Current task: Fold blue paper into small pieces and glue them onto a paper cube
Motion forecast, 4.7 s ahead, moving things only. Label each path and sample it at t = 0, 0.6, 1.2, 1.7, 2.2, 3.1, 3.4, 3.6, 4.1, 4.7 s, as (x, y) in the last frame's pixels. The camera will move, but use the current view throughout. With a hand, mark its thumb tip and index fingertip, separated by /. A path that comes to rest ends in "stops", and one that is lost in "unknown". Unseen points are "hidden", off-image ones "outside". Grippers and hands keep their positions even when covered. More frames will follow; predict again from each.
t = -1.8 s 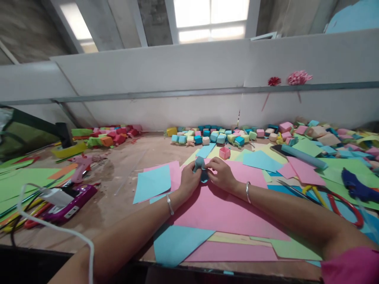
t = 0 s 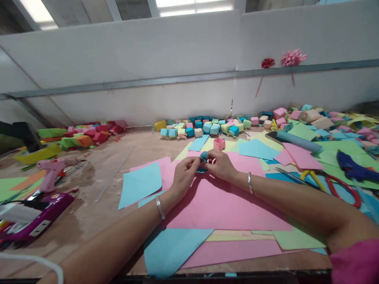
small blue origami box: (203, 161) (205, 161) (204, 165) (203, 164) (206, 164) (205, 165) (207, 165) (205, 164) (205, 163) (205, 169)

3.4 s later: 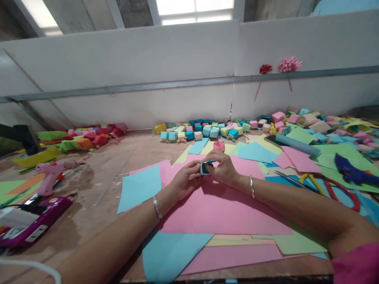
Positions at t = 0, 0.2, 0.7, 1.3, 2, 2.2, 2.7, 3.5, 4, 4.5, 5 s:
small blue origami box: (207, 168) (205, 167) (205, 167) (205, 173) (204, 174) (204, 176) (204, 178) (205, 178) (203, 173) (204, 177) (202, 176)
right hand: (206, 164)/(202, 165) (207, 165)/(203, 163) (207, 162)/(208, 162) (207, 171)/(205, 170) (210, 172)/(206, 172) (209, 173)/(208, 173) (207, 174)/(207, 173) (204, 170)/(207, 172) (209, 170)/(209, 175) (208, 172)/(205, 175) (205, 170)/(206, 176)

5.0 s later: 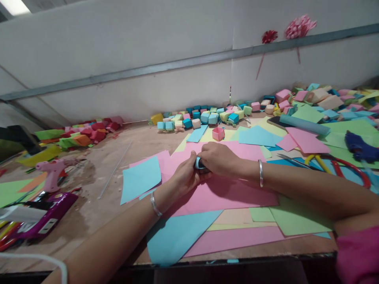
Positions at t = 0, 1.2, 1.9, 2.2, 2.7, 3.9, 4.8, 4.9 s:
small blue origami box: (200, 164) (204, 164) (198, 161) (203, 149) (229, 131) stops
light blue paper strip: (197, 134) (197, 134) (197, 134) (197, 134) (197, 134) (202, 126) (196, 177) (197, 173)
slim craft knife: (294, 161) (294, 161) (294, 161) (294, 161) (294, 161) (294, 161) (294, 161) (303, 162)
left hand: (197, 150)/(205, 159) (200, 153)/(210, 161) (196, 150)/(205, 161) (196, 151)/(204, 158) (224, 185)/(226, 174) (196, 150)/(208, 156) (206, 170)/(205, 161) (202, 171)/(203, 163)
right hand: (203, 158)/(205, 164) (207, 158)/(205, 162) (203, 153)/(206, 159) (211, 142)/(211, 147) (233, 129)/(234, 132) (215, 122)/(212, 130) (333, 167)/(327, 165) (322, 172)/(316, 167)

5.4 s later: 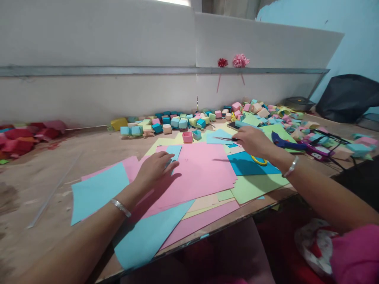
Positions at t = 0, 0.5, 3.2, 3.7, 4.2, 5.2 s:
light blue paper strip: (171, 155) (174, 165) (188, 161) stops
slim craft knife: (230, 140) (198, 140) (185, 148) (190, 145) (189, 146) (182, 161)
left hand: (176, 162)/(175, 157) (160, 163)/(171, 162) unknown
right hand: (238, 141)/(233, 141) (205, 146)/(202, 143) (193, 155)/(193, 155) (196, 151)/(195, 152) (197, 150)/(195, 152) (192, 161)/(189, 161)

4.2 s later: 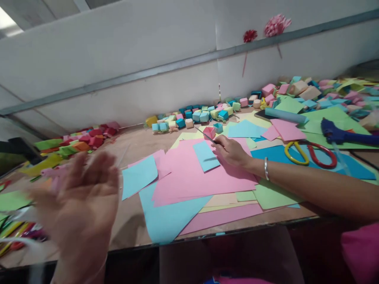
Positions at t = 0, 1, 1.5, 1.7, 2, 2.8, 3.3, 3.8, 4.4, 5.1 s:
light blue paper strip: (206, 156) (206, 156) (206, 156) (206, 156) (206, 156) (206, 156) (206, 156) (199, 162) (196, 159) (198, 159)
slim craft knife: (209, 138) (202, 153) (203, 153) (204, 147) (211, 134) (230, 126) (244, 115) (255, 107) (217, 144) (217, 147)
right hand: (216, 143)/(214, 145) (212, 154)/(209, 154) (211, 155)/(209, 154) (213, 151)/(210, 149) (216, 141)/(214, 140) (214, 143)/(219, 149) unknown

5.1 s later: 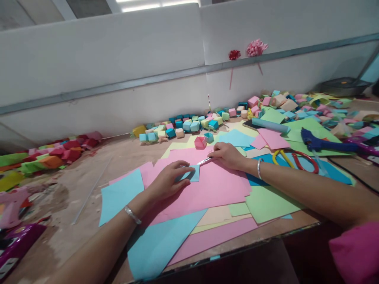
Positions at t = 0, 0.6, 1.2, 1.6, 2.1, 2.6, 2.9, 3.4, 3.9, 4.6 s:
light blue paper strip: (189, 174) (184, 173) (185, 173) (186, 173) (185, 173) (186, 173) (186, 173) (187, 174) (189, 175) (171, 163)
slim craft knife: (208, 159) (208, 163) (205, 166) (206, 167) (207, 169) (204, 175) (202, 185) (219, 148) (227, 147) (227, 147)
left hand: (189, 180)/(196, 172) (190, 177)/(196, 175) (194, 177)/(199, 173) (194, 179)/(199, 172) (193, 179)/(199, 172) (194, 178)/(199, 172) (194, 179)/(199, 173) (187, 172)/(193, 162) (186, 174)/(186, 173) (168, 161)/(168, 164)
right hand: (212, 156)/(208, 157) (213, 158)/(206, 162) (214, 160)/(206, 167) (213, 161)/(207, 168) (215, 162)/(209, 170) (210, 171)/(204, 178) (208, 179)/(202, 186) (221, 147)/(215, 150) (207, 163)/(210, 166) (216, 143)/(220, 150)

